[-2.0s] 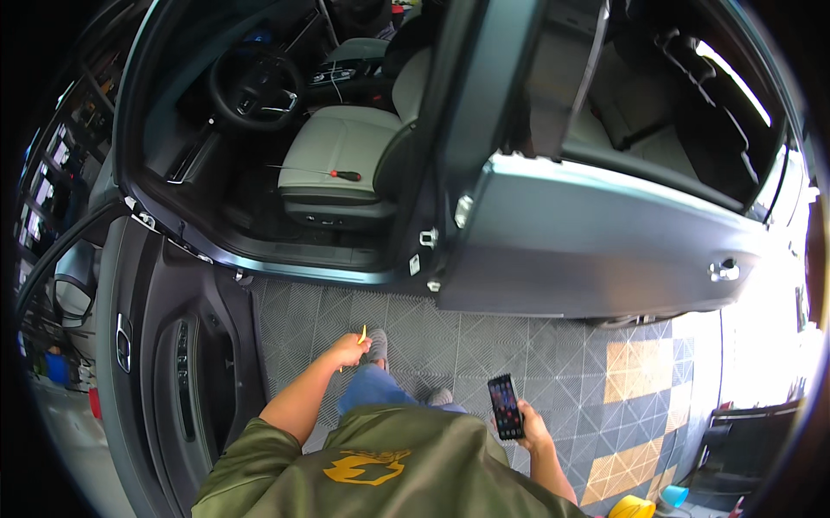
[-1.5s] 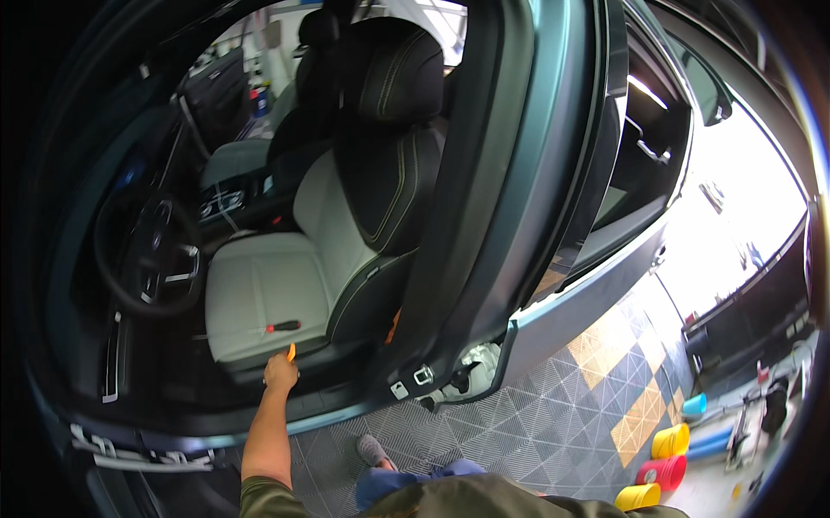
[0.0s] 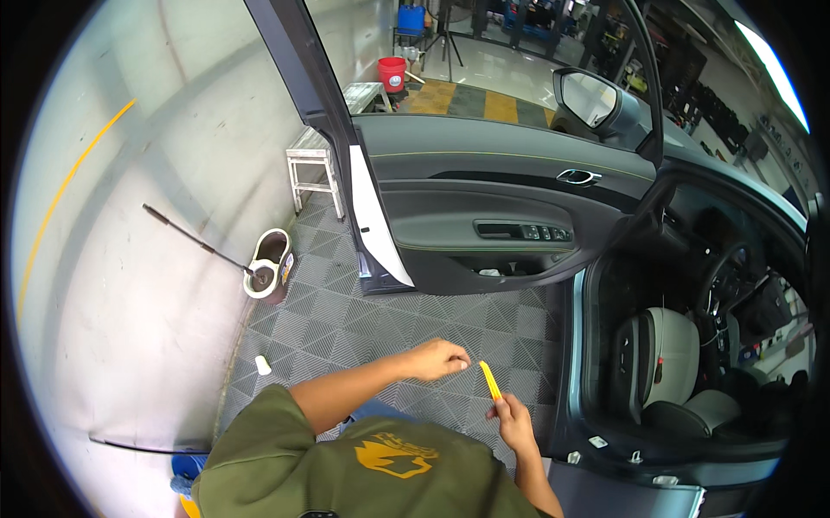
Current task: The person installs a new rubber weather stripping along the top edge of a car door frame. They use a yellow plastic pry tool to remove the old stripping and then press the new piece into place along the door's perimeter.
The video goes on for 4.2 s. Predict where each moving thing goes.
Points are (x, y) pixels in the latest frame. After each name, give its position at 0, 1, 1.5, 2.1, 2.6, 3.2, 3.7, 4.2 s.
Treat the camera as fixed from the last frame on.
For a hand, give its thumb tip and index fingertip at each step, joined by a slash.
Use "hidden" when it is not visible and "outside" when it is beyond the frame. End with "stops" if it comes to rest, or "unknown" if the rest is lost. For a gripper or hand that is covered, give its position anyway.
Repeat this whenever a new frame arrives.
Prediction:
yellow-orange plastic pry tool: (493, 386) (649, 359) (663, 331) (653, 333) stops
long screwdriver with red and black handle: (660, 355) (660, 355) (660, 337) (653, 357) (615, 369) (442, 335) (323, 228) (318, 213)
left hand: (465, 366)/(466, 363) (577, 349)/(570, 349) (591, 312)/(588, 308) (541, 299)/(531, 296) (305, 145)/(285, 136) (342, 144)/(344, 135) (341, 142)/(356, 140) (343, 142)/(351, 139)
right hand: (499, 400)/(493, 399) (622, 378)/(622, 377) (648, 351)/(649, 351) (649, 374)/(650, 373) (600, 384)/(598, 385) (436, 400)/(434, 393) (335, 296)/(344, 281) (324, 286)/(336, 268)

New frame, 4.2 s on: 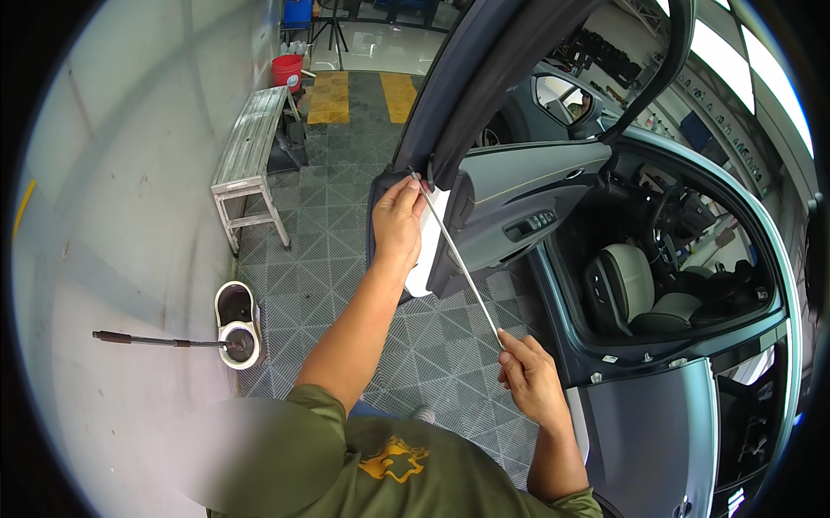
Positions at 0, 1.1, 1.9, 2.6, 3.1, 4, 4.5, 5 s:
long screwdriver with red and black handle: (475, 289) (481, 298) (496, 333) (552, 343) (527, 332) (483, 324) (507, 327) (496, 299)
left hand: (414, 183)/(419, 177) (415, 178)/(419, 177) (367, 169)/(376, 170) (387, 159)/(391, 164) (383, 169)/(394, 169) (411, 179)/(420, 183) (398, 174)/(411, 175) (404, 174)/(417, 178)
right hand: (504, 356)/(499, 333) (527, 371)/(489, 351) (488, 382)/(473, 366) (538, 392)/(540, 371) (530, 390)/(535, 375) (509, 399)/(508, 385) (503, 360)/(488, 368) (497, 349)/(498, 354)

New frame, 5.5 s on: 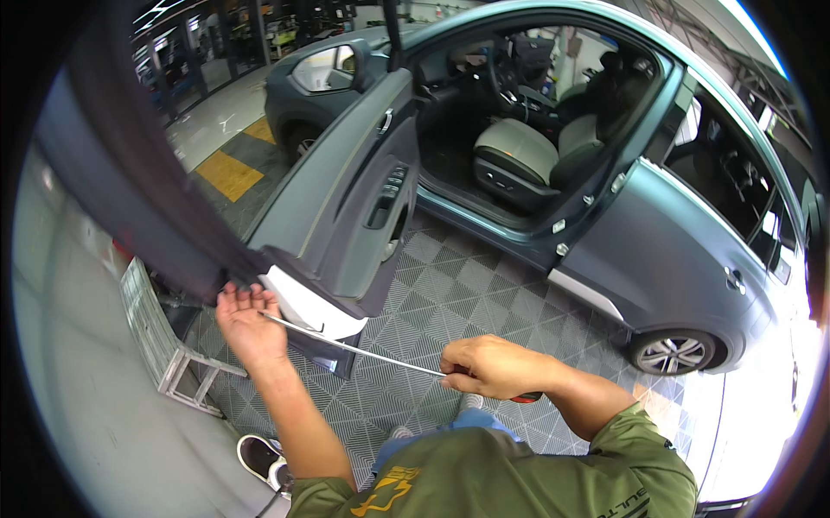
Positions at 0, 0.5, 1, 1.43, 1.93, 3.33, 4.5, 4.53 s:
long screwdriver with red and black handle: (402, 364) (521, 313) (513, 250) (518, 199) (516, 160) hidden (523, 164) (523, 164)
left hand: (221, 293)/(230, 283) (188, 311)/(200, 317) (170, 354)/(176, 350) (208, 466)/(195, 452) (417, 308)/(417, 311) (359, 154)/(343, 142) (292, 176)/(272, 188) (289, 177)/(270, 190)
right hand: (447, 383)/(457, 371) (540, 338)/(541, 340) (527, 273)/(528, 278) (523, 217)/(524, 222) (525, 176)/(527, 176) (400, 134)/(393, 123) (363, 121)/(365, 121) (374, 121)/(374, 121)

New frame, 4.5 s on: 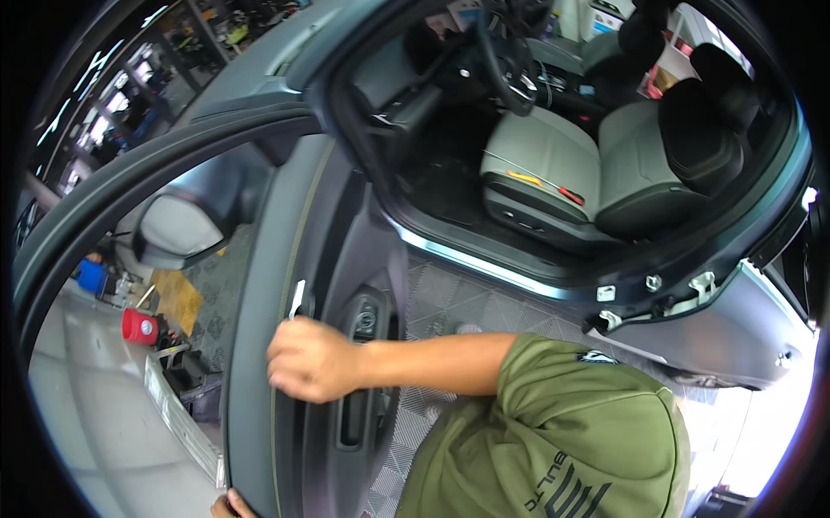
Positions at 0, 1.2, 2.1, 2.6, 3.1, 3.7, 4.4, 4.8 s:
yellow-orange plastic pry tool: (523, 177) (516, 201) (435, 485) hidden hidden outside outside outside
left hand: (233, 480)/(225, 481) (239, 490)/(227, 497) outside outside outside outside outside outside
right hand: (279, 380)/(281, 373) (520, 210)/(518, 202) (425, 504)/(426, 500) outside outside outside outside outside

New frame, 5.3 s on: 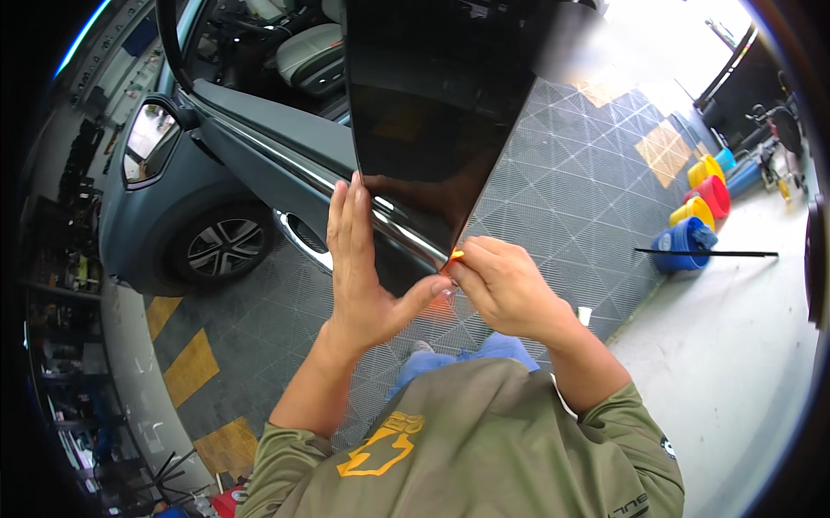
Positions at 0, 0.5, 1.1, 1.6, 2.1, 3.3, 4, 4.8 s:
yellow-orange plastic pry tool: (458, 255) (438, 269) (442, 256) (436, 251) (442, 256) (476, 324) (383, 358) (460, 253)
left hand: (445, 282)/(360, 187) (439, 277)/(350, 200) (439, 282)/(346, 210) (441, 275)/(345, 209) (431, 279)/(353, 204) (381, 253)/(377, 228) (397, 280)/(428, 283) (350, 160)/(441, 133)
right hand: (456, 266)/(457, 259) (440, 279)/(437, 261) (450, 257)/(440, 241) (449, 259)/(443, 238) (435, 277)/(438, 250) (453, 284)/(443, 295) (403, 310)/(398, 297) (463, 279)/(467, 259)

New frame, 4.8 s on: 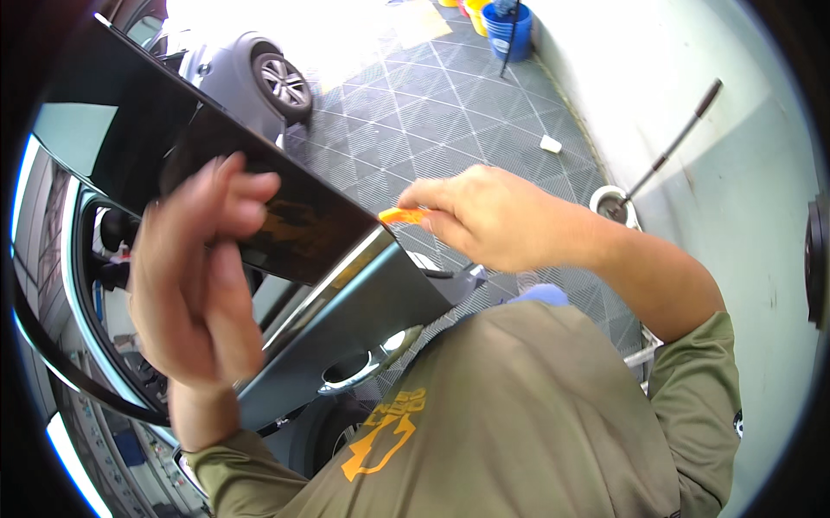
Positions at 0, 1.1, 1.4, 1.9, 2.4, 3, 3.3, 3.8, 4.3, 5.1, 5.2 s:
yellow-orange plastic pry tool: (409, 216) (426, 211) (427, 219) (427, 234) (437, 254) (429, 255) (426, 260) (448, 290) (511, 274) (361, 306) (352, 305)
chrome window weather strip: (279, 334) (279, 334) (279, 334) (279, 334) (247, 359) (249, 361) (249, 364) (241, 373) (239, 398) (256, 377) (251, 380)
left hand: (236, 248)/(223, 155) (293, 244)/(172, 229) (294, 241)/(172, 228) (339, 300)/(289, 283) (347, 307)/(308, 282) (360, 293)/(317, 285) (356, 302)/(312, 302) (342, 316)/(300, 319) (338, 325)/(303, 322) (295, 357)/(266, 367) (295, 357)/(265, 366)
right hand: (433, 221)/(419, 213) (451, 215)/(439, 203) (447, 219)/(430, 213) (437, 236)/(429, 234) (441, 261)/(438, 238) (433, 271)/(430, 220) (429, 272)/(429, 222) (431, 279)/(436, 225) (474, 260)/(471, 190) (344, 319)/(333, 307) (337, 319)/(329, 313)

